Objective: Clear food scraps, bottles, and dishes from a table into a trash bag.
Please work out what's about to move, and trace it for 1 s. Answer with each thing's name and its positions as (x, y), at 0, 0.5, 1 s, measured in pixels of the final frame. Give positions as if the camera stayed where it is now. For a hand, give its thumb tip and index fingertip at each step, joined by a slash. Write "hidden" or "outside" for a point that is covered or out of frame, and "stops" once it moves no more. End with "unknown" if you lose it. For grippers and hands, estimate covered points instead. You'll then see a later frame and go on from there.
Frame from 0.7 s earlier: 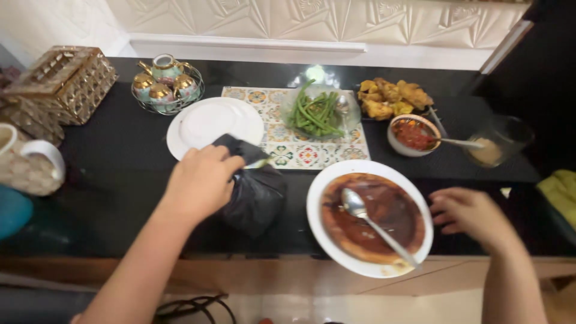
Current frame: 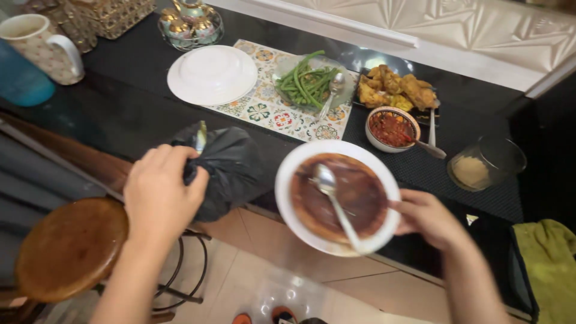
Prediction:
black plastic trash bag: (225, 171) (262, 163) (282, 168)
white plate with brown sauce and spoon: (337, 198) (390, 216) (390, 216)
left hand: (200, 167)/(192, 157) (241, 159)/(234, 149) (261, 162)/(254, 155)
right hand: (393, 203)/(384, 200) (491, 217)/(489, 211) (477, 211)/(477, 210)

